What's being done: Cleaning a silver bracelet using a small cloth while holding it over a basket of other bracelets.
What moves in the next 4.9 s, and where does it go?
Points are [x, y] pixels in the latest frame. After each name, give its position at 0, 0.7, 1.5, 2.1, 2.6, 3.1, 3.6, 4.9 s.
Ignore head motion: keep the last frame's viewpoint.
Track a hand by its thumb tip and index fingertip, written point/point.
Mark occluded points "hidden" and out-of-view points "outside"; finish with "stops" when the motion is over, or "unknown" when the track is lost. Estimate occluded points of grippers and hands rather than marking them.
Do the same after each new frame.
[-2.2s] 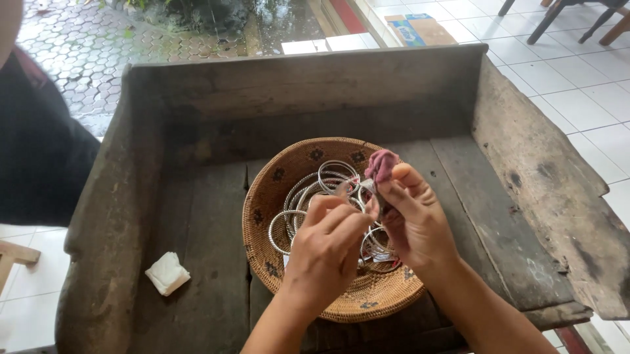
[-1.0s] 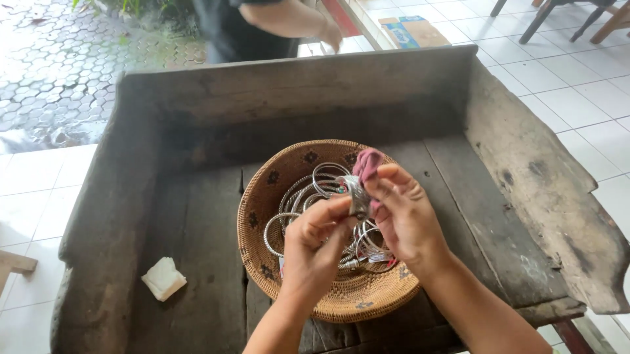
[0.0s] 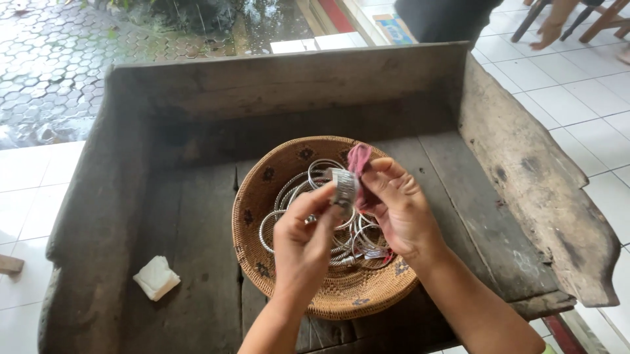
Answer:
wide engraved silver cuff bracelet: [342, 189] [341, 192] [340, 191] [333, 201] [333, 185] [355, 211] [344, 208] [340, 203]
small pink polishing cloth: [360, 163] [352, 168] [351, 172] [342, 189] [352, 183] [362, 184] [358, 187] [379, 173]
left hand: [341, 210]/[340, 181] [357, 217]/[355, 190] [349, 214]/[353, 186] [334, 202]/[334, 185] [344, 209]/[325, 167] [378, 235]/[352, 188] [364, 224]/[342, 183] [359, 224]/[326, 168]
right hand: [366, 179]/[366, 171] [361, 185]/[366, 179] [357, 183]/[361, 177] [357, 203]/[360, 199] [356, 204]/[363, 195] [366, 195]/[364, 188] [364, 204]/[359, 188] [385, 182]/[380, 174]

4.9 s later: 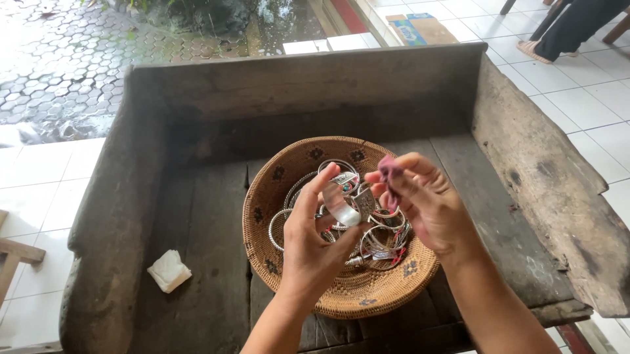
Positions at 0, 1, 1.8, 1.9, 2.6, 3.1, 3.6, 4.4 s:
wide engraved silver cuff bracelet: [348, 203] [353, 211] [337, 212] [338, 213] [348, 208] [354, 207] [352, 187] [365, 191]
small pink polishing cloth: [388, 173] [371, 185] [350, 208] [352, 203] [361, 191] [373, 180] [383, 176] [388, 165]
left hand: [367, 224]/[335, 167] [374, 234]/[347, 182] [355, 226]/[345, 193] [360, 230]/[347, 197] [360, 225]/[341, 176] [370, 227]/[349, 176] [351, 208]/[352, 209] [361, 220]/[366, 199]
right hand: [394, 183]/[389, 175] [371, 194]/[369, 191] [354, 223]/[350, 211] [355, 214]/[356, 210] [359, 201]/[361, 196] [371, 183]/[375, 183] [386, 182]/[383, 172] [390, 173]/[387, 165]

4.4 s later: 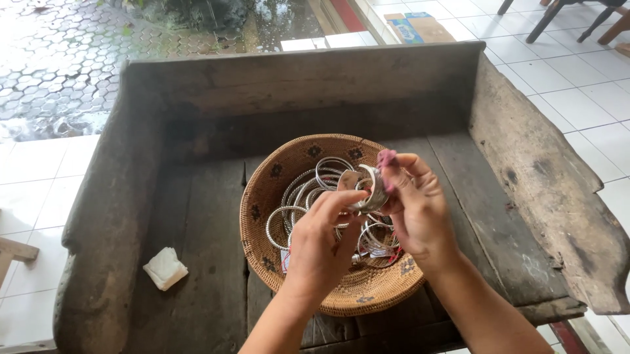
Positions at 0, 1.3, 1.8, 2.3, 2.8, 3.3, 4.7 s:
wide engraved silver cuff bracelet: [364, 189] [339, 186] [338, 185] [351, 190] [342, 188] [348, 184] [339, 182]
small pink polishing cloth: [387, 163] [355, 188] [353, 187] [367, 177] [366, 180] [360, 178] [347, 194]
left hand: [360, 218]/[365, 197] [351, 209]/[344, 189] [358, 216]/[352, 179] [358, 221]/[364, 195] [352, 207]/[354, 193] [351, 212]/[354, 201] [345, 213]/[337, 186]
right hand: [389, 171]/[386, 163] [360, 204]/[356, 192] [355, 199]/[357, 189] [373, 186]/[375, 179] [376, 181]/[368, 179] [368, 189]/[369, 181] [350, 208]/[353, 201]

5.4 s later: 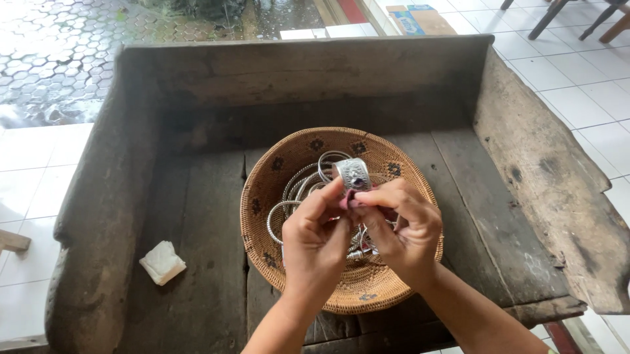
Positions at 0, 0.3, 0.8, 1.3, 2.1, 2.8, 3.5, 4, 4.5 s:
wide engraved silver cuff bracelet: [353, 178] [351, 178] [351, 181] [354, 181] [360, 186] [348, 179] [355, 187] [356, 192] [357, 180]
small pink polishing cloth: [349, 200] [357, 190] [369, 179] [361, 181] [367, 174] [352, 188] [367, 177] [371, 174] [360, 191]
left hand: [352, 215]/[347, 180] [350, 215]/[356, 183] [348, 213]/[359, 183] [352, 211]/[352, 174] [354, 211]/[359, 193] [347, 206]/[350, 184] [363, 216]/[364, 209] [360, 215]/[365, 207] [348, 208]/[357, 198]
right hand: [358, 207]/[361, 200] [364, 195]/[363, 189] [371, 181]/[372, 182] [370, 182]/[366, 181] [371, 179]/[373, 179] [355, 195]/[357, 192] [369, 182]/[373, 185] [374, 179]/[377, 180] [362, 201]/[366, 196]

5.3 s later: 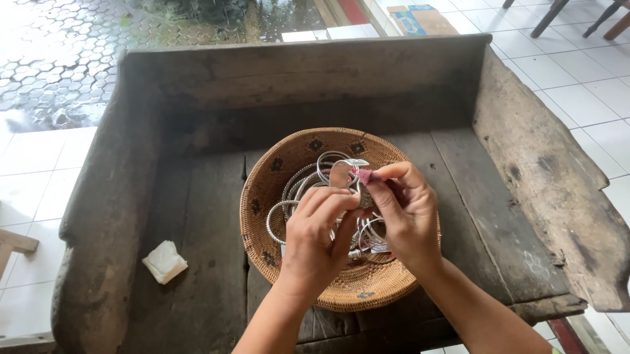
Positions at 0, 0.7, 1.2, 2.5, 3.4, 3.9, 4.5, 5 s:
wide engraved silver cuff bracelet: [354, 182] [362, 189] [343, 183] [351, 187] [343, 185] [360, 190] [348, 214] [333, 188]
small pink polishing cloth: [364, 177] [379, 162] [372, 179] [357, 175] [361, 186] [370, 176] [362, 209] [358, 199]
left hand: [356, 210]/[358, 204] [360, 218]/[354, 185] [349, 197]/[342, 194] [363, 211]/[364, 185] [346, 206]/[338, 181] [368, 216]/[368, 196] [346, 218]/[354, 194] [351, 207]/[330, 158]
right hand: [370, 183]/[371, 182] [385, 168]/[378, 159] [385, 175]/[378, 172] [364, 179]/[365, 177] [366, 191]/[369, 182] [371, 177]/[377, 172] [370, 215]/[366, 211] [359, 204]/[363, 203]

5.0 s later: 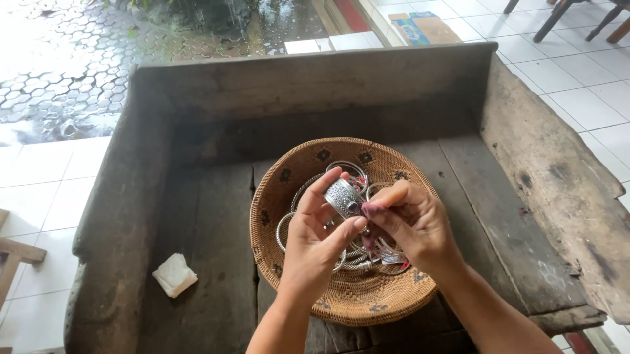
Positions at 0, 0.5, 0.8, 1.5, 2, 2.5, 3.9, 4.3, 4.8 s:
wide engraved silver cuff bracelet: [345, 201] [361, 209] [364, 211] [349, 203] [348, 204] [358, 205] [362, 195] [371, 201] [358, 195]
small pink polishing cloth: [371, 211] [371, 202] [371, 201] [365, 208] [371, 214] [377, 206] [360, 196] [378, 182] [390, 182]
left hand: [364, 220]/[341, 170] [382, 237]/[355, 177] [379, 235]/[355, 180] [357, 215]/[346, 182] [355, 215]/[353, 183] [379, 234]/[346, 173] [369, 211]/[368, 212] [373, 224]/[371, 230] [366, 217]/[364, 211]
right hand: [372, 216]/[376, 216] [376, 209]/[381, 209] [374, 208]/[383, 210] [367, 220]/[371, 219] [374, 224]/[378, 226] [378, 211]/[383, 212] [367, 203]/[367, 197] [385, 189]/[386, 189] [389, 187]/[397, 179]

